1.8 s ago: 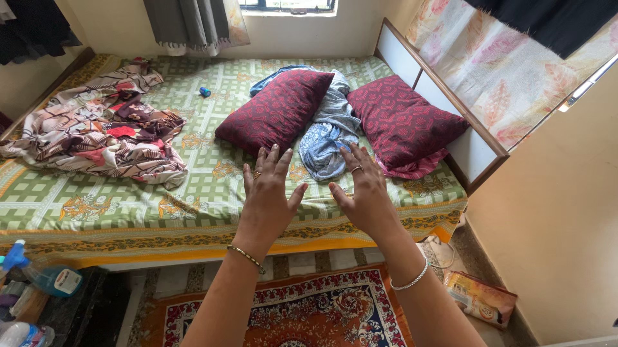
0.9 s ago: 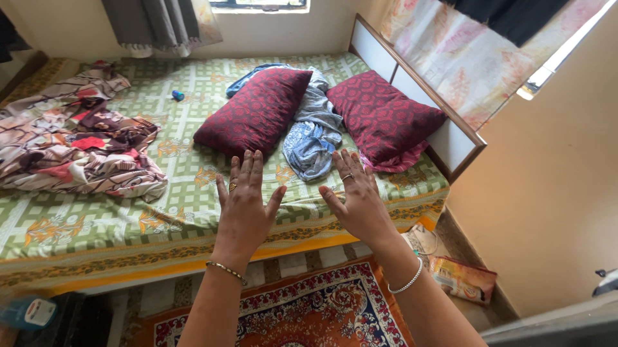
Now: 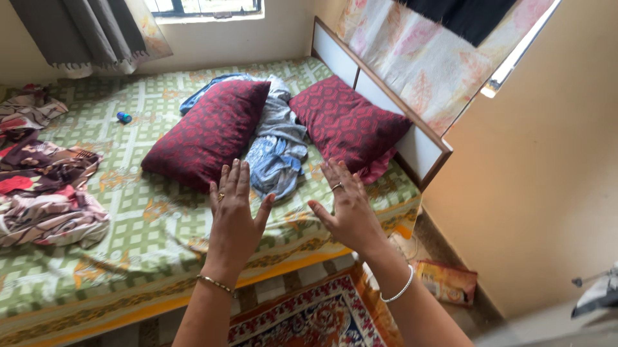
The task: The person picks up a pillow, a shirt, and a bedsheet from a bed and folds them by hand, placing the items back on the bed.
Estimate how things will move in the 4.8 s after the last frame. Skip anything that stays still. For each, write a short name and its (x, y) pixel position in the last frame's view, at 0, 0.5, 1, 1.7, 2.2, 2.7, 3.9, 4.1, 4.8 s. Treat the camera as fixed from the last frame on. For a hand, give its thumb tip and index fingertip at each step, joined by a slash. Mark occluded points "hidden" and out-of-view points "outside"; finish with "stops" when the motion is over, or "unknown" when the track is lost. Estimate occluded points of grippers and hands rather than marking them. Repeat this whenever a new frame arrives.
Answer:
maroon patterned pillow: (347, 123) (347, 123) (347, 123) (343, 123) (330, 88) (271, 153) (154, 294) outside outside
left hand: (273, 195)/(241, 162) (323, 153)/(298, 128) (314, 95)/(305, 89) (309, 93)/(296, 91) (329, 106)/(297, 88) (250, 211)/(247, 223) outside outside unknown
right hand: (311, 203)/(325, 163) (354, 159)/(363, 125) (362, 111)/(367, 86) (380, 120)/(382, 137) (330, 64)/(340, 65) (297, 77)/(288, 77) (215, 211)/(189, 194) (165, 276)/(118, 272) outside

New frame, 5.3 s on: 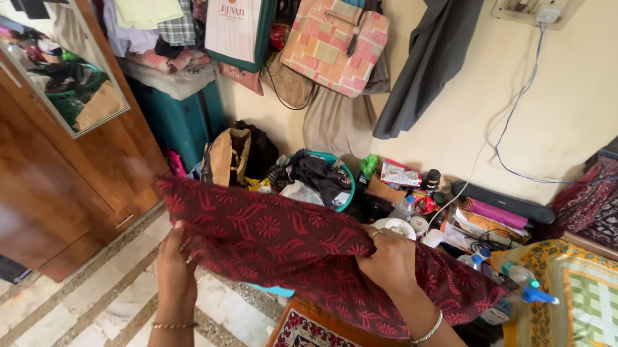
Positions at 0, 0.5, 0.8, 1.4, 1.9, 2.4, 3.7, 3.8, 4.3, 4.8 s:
maroon patterned pillow: (319, 255) (299, 167) (298, 144) (307, 117) stops
left hand: (177, 227)/(185, 225) (207, 162)/(206, 165) (211, 131)/(211, 135) (245, 112)/(245, 116) (292, 112)/(295, 115) (368, 145)/(373, 150) outside outside outside outside
right hand: (359, 247)/(362, 225) (320, 155)/(326, 143) (310, 130)/(318, 121) (320, 150)/(325, 142) (345, 146)/(357, 138) (395, 181)/(417, 175) outside unknown

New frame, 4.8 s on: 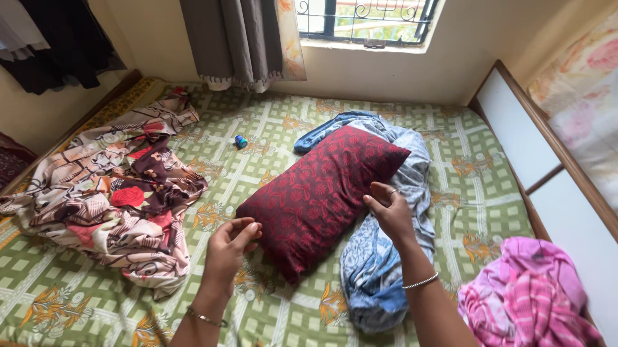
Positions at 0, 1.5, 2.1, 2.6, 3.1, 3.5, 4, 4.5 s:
maroon patterned pillow: (321, 198) (289, 188) (269, 224) (274, 232) (265, 265) outside outside outside
left hand: (253, 226)/(253, 220) (283, 208)/(239, 171) (253, 234)/(229, 213) (243, 257)/(249, 232) (219, 303)/(236, 272) outside unknown
right hand: (366, 196)/(373, 184) (278, 171)/(291, 183) (331, 188)/(331, 184) (306, 219)/(290, 182) (324, 233)/(310, 218) outside/(190, 330) outside outside

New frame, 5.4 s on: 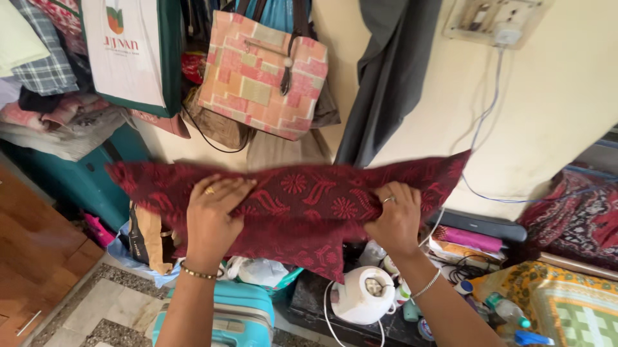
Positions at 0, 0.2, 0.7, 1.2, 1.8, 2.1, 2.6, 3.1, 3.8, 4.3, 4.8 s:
maroon patterned pillow: (295, 196) (269, 188) (258, 268) stops
left hand: (238, 210)/(250, 183) (231, 231)/(237, 203) (278, 247)/(262, 229) (332, 239)/(327, 230) outside unknown
right hand: (371, 219)/(372, 199) (329, 240)/(331, 218) (328, 270)/(325, 256) (393, 305)/(396, 286) outside unknown

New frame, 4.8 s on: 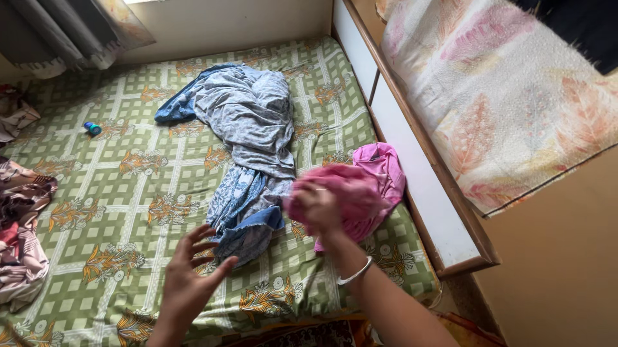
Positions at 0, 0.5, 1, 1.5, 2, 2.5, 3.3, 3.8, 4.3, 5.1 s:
pink shirt: (379, 178) (379, 178) (359, 195) (152, 244) outside hidden hidden hidden hidden hidden
pink striped cloth: (336, 196) (217, 243) (195, 259) (116, 305) outside hidden hidden hidden hidden hidden
left hand: (234, 258)/(208, 226) (190, 233)/(192, 222) (160, 260)/(168, 264) (109, 295)/(121, 281) outside unknown
right hand: (301, 196)/(295, 196) (343, 206)/(345, 201) (343, 212)/(348, 214) (188, 323)/(184, 307) outside unknown

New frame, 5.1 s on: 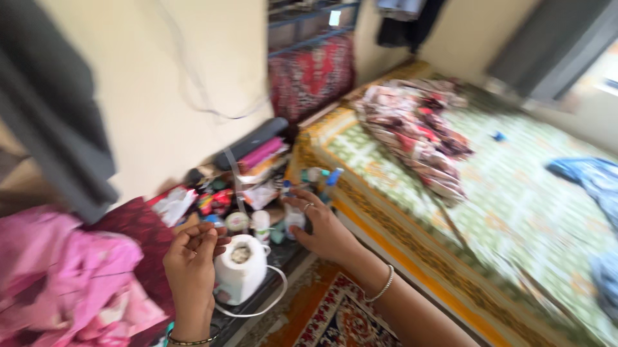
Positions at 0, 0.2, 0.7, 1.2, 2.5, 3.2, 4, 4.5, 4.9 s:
blue patterned bedsheet: (594, 183) (594, 183) (594, 183) (594, 183) (594, 183) (594, 183) outside (612, 246) outside
left hand: (213, 233)/(213, 228) (303, 234)/(303, 229) (507, 267)/(506, 265) (575, 238)/(574, 238) outside outside outside outside outside
right hand: (288, 231)/(281, 199) (387, 248)/(387, 217) (599, 330)/(596, 308) outside outside outside outside outside outside

